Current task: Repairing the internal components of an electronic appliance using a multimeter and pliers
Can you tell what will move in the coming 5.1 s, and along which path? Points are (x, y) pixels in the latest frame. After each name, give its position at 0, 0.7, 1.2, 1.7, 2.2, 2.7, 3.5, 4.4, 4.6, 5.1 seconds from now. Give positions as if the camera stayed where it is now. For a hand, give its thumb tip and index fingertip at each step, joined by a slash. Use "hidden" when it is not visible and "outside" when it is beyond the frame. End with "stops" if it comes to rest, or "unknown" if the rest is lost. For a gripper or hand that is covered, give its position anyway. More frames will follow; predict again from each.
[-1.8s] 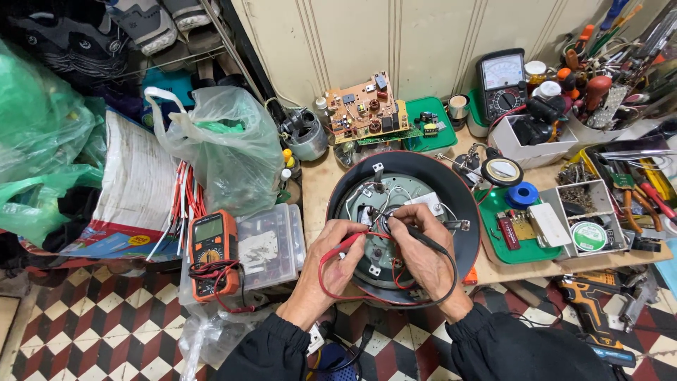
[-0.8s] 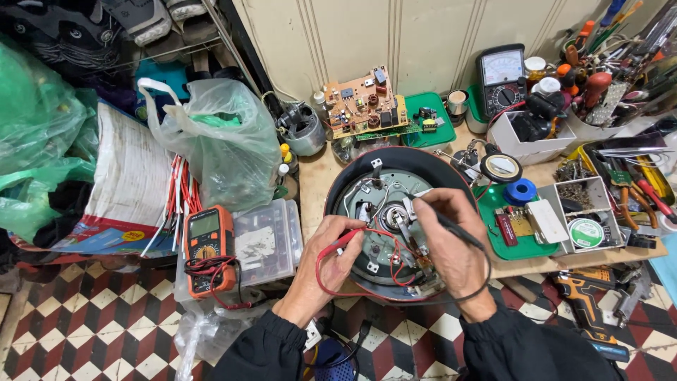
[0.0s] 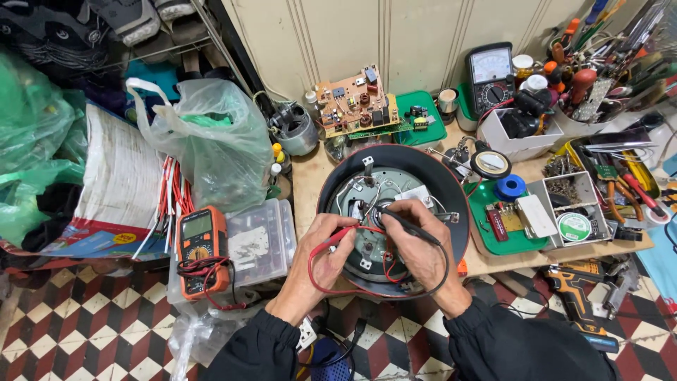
black multimeter probe: (406, 223) (402, 222) (400, 223) (401, 220) (401, 220) (404, 225) (407, 225) (408, 225) (407, 224) (476, 254)
left hand: (353, 232)/(358, 222) (351, 231)/(357, 221) (349, 237)/(353, 226) (348, 235)/(352, 225) (349, 236)/(352, 225) (349, 237)/(351, 228) (348, 239)/(350, 231) stops
right hand: (385, 221)/(387, 213) (383, 218)/(384, 213) (383, 221)/(384, 217) (383, 218)/(384, 218) (384, 219)/(385, 219) (384, 221)/(385, 220) (384, 222)/(384, 221) (386, 222)/(384, 221) (385, 222)/(384, 223) (453, 232)/(453, 216)

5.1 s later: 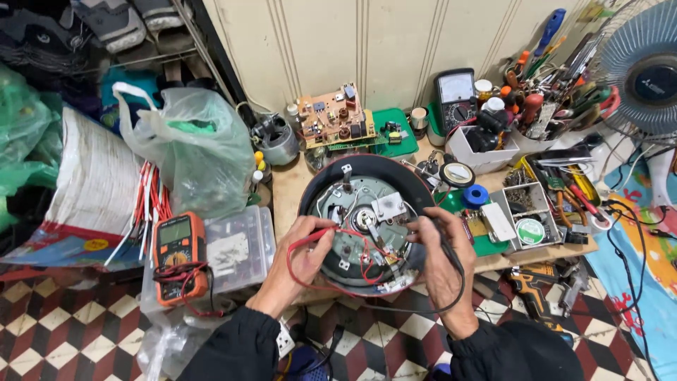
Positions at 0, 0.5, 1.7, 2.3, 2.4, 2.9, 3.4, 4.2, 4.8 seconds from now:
black multimeter probe: (445, 244) (445, 299) (438, 294) (444, 295) (464, 295) (415, 210) (403, 210) (396, 208) (394, 208)
right hand: (425, 225)/(425, 211) (436, 277)/(422, 275) (422, 276)/(419, 275) (429, 279)/(428, 275) (452, 282)/(453, 272) (377, 208)/(379, 203) (370, 211)/(372, 207) stops

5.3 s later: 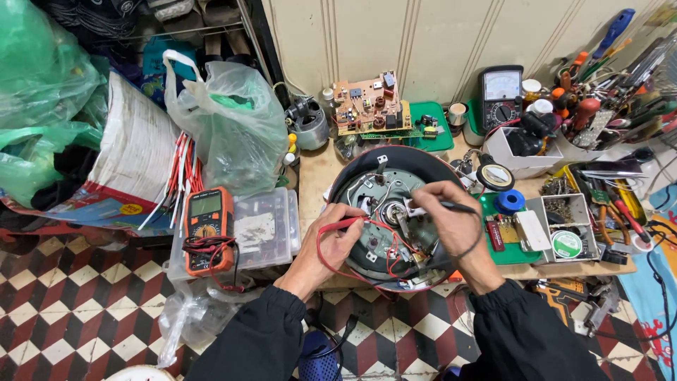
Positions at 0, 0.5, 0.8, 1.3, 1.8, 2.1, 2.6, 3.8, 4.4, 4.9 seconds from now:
red multimeter probe: (344, 223) (343, 224) (343, 228) (343, 230) (344, 232) (344, 234) (371, 273) (383, 282) stops
black multimeter probe: (450, 205) (487, 257) (481, 306) (445, 306) (438, 304) (438, 303) (439, 300) (429, 293) stops
left hand: (360, 225)/(362, 218) (361, 226)/(363, 218) (360, 232)/(363, 223) (357, 234)/(358, 224) (357, 236)/(358, 225) (357, 238)/(358, 227) (382, 272)/(385, 253) (393, 282)/(390, 266) stops
right hand: (414, 193)/(415, 192) (455, 239)/(465, 227) (458, 283)/(456, 270) (426, 295)/(426, 279) (419, 295)/(421, 278) (419, 294)/(420, 277) (422, 290)/(422, 270) (417, 291)/(415, 276) stops

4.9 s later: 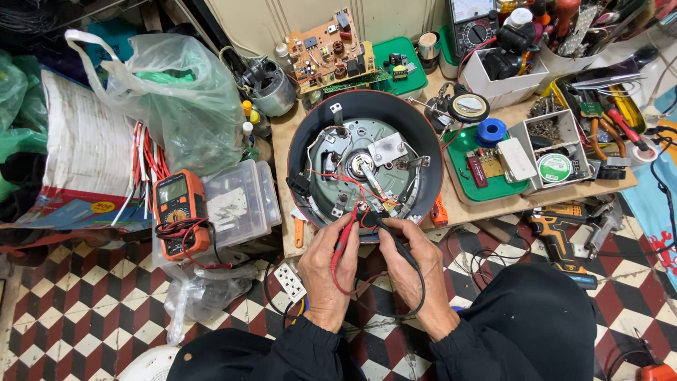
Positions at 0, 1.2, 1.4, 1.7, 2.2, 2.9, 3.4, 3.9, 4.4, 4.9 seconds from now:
red multimeter probe: (345, 235) (324, 243) (325, 244) (326, 244) (327, 245) (321, 244) stops
black multimeter probe: (397, 241) (406, 244) (406, 246) (406, 246) (406, 246) (413, 220) (387, 201) (381, 201) stops
right hand: (384, 239)/(383, 226) (389, 240)/(387, 225) (389, 240)/(387, 225) (388, 241)/(386, 226) (389, 241)/(387, 226) (386, 210)/(389, 213) (366, 195)/(375, 204) (362, 193)/(372, 204) stops

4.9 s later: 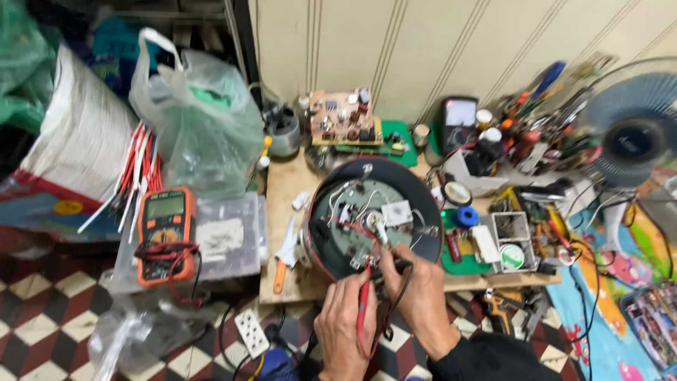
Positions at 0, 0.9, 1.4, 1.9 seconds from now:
red multimeter probe: (364, 292) (372, 376) (389, 362) (389, 362)
black multimeter probe: (399, 264) (393, 380) hidden hidden
left hand: (371, 291)/(368, 274) (363, 367)/(363, 350) (361, 330)/(360, 313) (353, 293)/(316, 268)
right hand: (384, 255)/(389, 263) outside/(388, 361) (544, 350)/(535, 330) (411, 283)/(422, 271)

